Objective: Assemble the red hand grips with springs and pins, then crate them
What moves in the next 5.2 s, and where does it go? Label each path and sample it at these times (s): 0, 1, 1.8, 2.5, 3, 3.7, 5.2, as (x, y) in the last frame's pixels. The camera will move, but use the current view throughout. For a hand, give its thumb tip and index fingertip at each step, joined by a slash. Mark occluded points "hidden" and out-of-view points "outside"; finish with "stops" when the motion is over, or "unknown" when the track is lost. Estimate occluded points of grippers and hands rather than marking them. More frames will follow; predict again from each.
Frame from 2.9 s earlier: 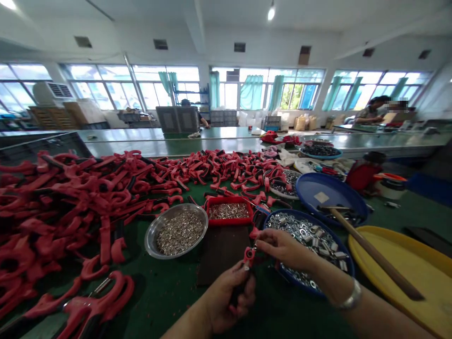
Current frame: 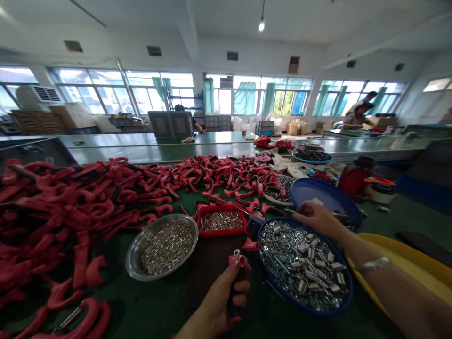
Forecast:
red grip handle with adjuster knob: (234, 278) (223, 274) (233, 268) (228, 266) (228, 267) (227, 280) (218, 268)
steel coil spring: hidden (227, 248) (228, 248) (227, 250) (230, 250) (242, 271) (236, 265)
wooden-handled hammer: (351, 232) (351, 232) (351, 232) (351, 232) (351, 232) (351, 232) (332, 243)
left hand: (238, 260)/(244, 264) (230, 280)/(234, 279) (245, 263)/(242, 266) (240, 261)/(239, 263) (241, 263)/(239, 267) (238, 318)/(229, 284) (213, 227)/(213, 225)
right hand: (294, 216)/(296, 216) (237, 290)/(229, 265) (251, 253)/(251, 283) (246, 258)/(244, 277) (251, 256)/(250, 290) (243, 276)/(238, 270) (328, 251)/(324, 233)

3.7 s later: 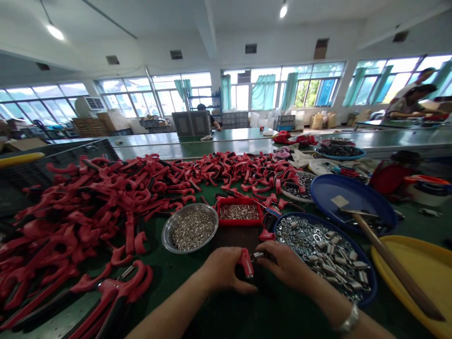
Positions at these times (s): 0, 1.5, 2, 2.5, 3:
red grip handle with adjuster knob: (245, 261) (237, 251) stops
wooden-handled hammer: (388, 256) (357, 238) (319, 255) (315, 262) (311, 269)
left hand: (255, 291)/(247, 264) (233, 215)/(232, 213) (233, 255)/(234, 254) (208, 312)/(209, 307) (225, 267)/(229, 266)
right hand: (260, 258)/(255, 253) (350, 245)/(347, 229) (325, 281)/(322, 255) unknown

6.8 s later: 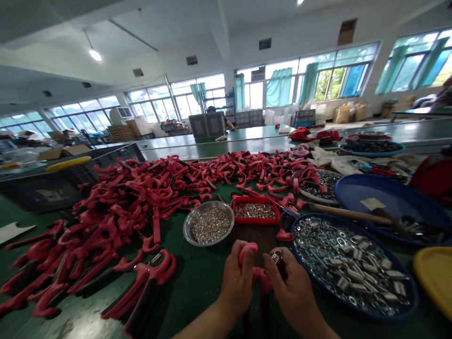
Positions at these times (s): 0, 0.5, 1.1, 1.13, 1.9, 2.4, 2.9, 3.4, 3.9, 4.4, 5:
red grip handle with adjuster knob: (264, 282) (263, 302) (260, 318) (260, 318) (260, 273) (258, 259) stops
red grip handle with hooked end: (247, 252) (247, 278) (248, 288) (248, 288) (253, 246) (259, 240) (252, 243) (252, 243) (255, 242) stops
steel coil spring: (276, 256) (266, 273) (266, 288) (267, 289) (267, 263) (267, 249) stops
left hand: (249, 247)/(252, 252) (255, 266)/(261, 278) (253, 276)/(263, 289) (254, 278)/(263, 293) (276, 297)/(247, 236) (267, 283)/(258, 233) (252, 215)/(252, 212) (248, 206)/(248, 206) (255, 242)/(253, 244) (258, 240)/(254, 239) (256, 242)/(251, 242)
right hand: (265, 258)/(268, 267) (259, 281)/(258, 285) (264, 301)/(255, 292) (266, 304)/(256, 295) (260, 246)/(253, 247) (258, 210)/(260, 207) (261, 205)/(262, 205) (278, 241)/(272, 242) (279, 243)/(273, 246) (271, 244)/(266, 246) (274, 245)/(268, 245)

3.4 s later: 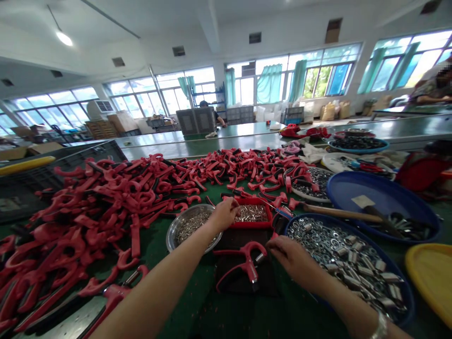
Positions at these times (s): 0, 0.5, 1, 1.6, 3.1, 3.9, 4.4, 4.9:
red grip handle with adjuster knob: (246, 269) (247, 267) (250, 268) (248, 268) (249, 270) (247, 268) (249, 270) (247, 279)
red grip handle with hooked end: (244, 250) (248, 249) (249, 246) (249, 247) (250, 249) (243, 249) (245, 250) (240, 270)
steel coil spring: (259, 257) (259, 258) (259, 258) (259, 257) (259, 258) (257, 260) (259, 259) (253, 244)
wooden-handled hammer: (347, 214) (347, 214) (347, 214) (347, 214) (330, 246) hidden hidden (364, 231)
left hand: (239, 209)/(239, 209) (247, 252)/(245, 253) (250, 248)/(246, 247) (249, 251)/(242, 250) (264, 297)/(252, 242) (258, 298)/(243, 234) (241, 279)/(248, 256) (245, 258)/(246, 266)
right hand: (272, 249)/(266, 250) (273, 250)/(267, 253) (264, 251)/(259, 253) (268, 253)/(261, 253) (364, 310)/(352, 271) unknown

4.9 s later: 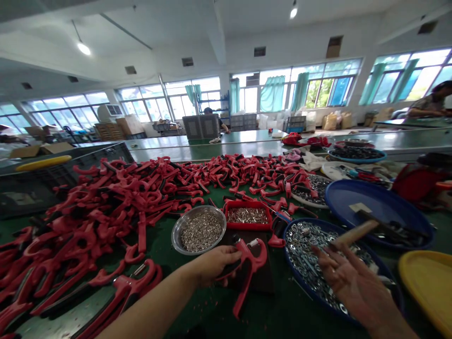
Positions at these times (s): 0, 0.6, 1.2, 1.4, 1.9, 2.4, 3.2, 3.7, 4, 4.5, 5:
red grip handle with hooked end: (240, 266) (233, 264) (241, 258) (235, 257) (243, 260) (237, 258) stops
steel coil spring: (253, 243) (244, 246) (245, 246) (241, 245) (243, 245) stops
blue-handled pick tool: (282, 218) (282, 218) (249, 229) (235, 233) (254, 245) (261, 238) (262, 238) (261, 229) (247, 234) (264, 236) (253, 244)
left hand: (246, 254)/(246, 262) (226, 249)/(228, 248) (235, 255)/(232, 241) (231, 246)/(229, 235) (232, 241)/(233, 248) (234, 257)/(229, 241) (232, 256)/(227, 240) (229, 252)/(229, 240) stops
right hand: (338, 246)/(333, 243) (256, 226)/(252, 226) (267, 206)/(270, 206) (243, 231)/(245, 236) (242, 246)/(237, 239) (248, 240)/(251, 241) (249, 240)/(252, 243) (246, 233)/(254, 235) (235, 240)/(243, 243) (251, 240)/(257, 242) (242, 245)/(245, 250)

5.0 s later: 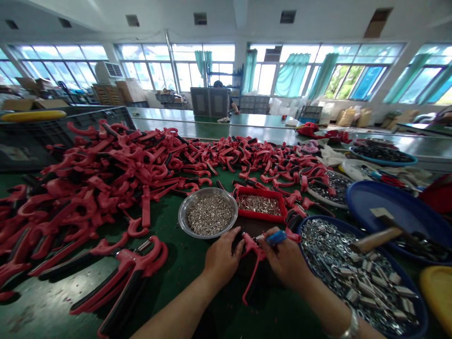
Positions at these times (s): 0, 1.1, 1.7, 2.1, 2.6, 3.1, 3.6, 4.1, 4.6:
blue-handled pick tool: (274, 238) (274, 230) (252, 231) (263, 233) (292, 191) (272, 194) stops
left hand: (242, 240)/(240, 227) (242, 240)/(241, 227) (243, 241)/(242, 229) (243, 240)/(241, 228) (230, 230)/(231, 218) (213, 217)/(212, 218) (210, 213)/(210, 213) (240, 233)/(244, 232) (249, 243)/(253, 243)
right hand: (260, 237)/(262, 243) (258, 232)/(260, 235) (251, 235)/(249, 233) (256, 233)/(258, 237) (280, 195)/(284, 197) (240, 203)/(243, 202) (218, 211)/(220, 209) (268, 226)/(262, 221) (271, 233)/(265, 228)

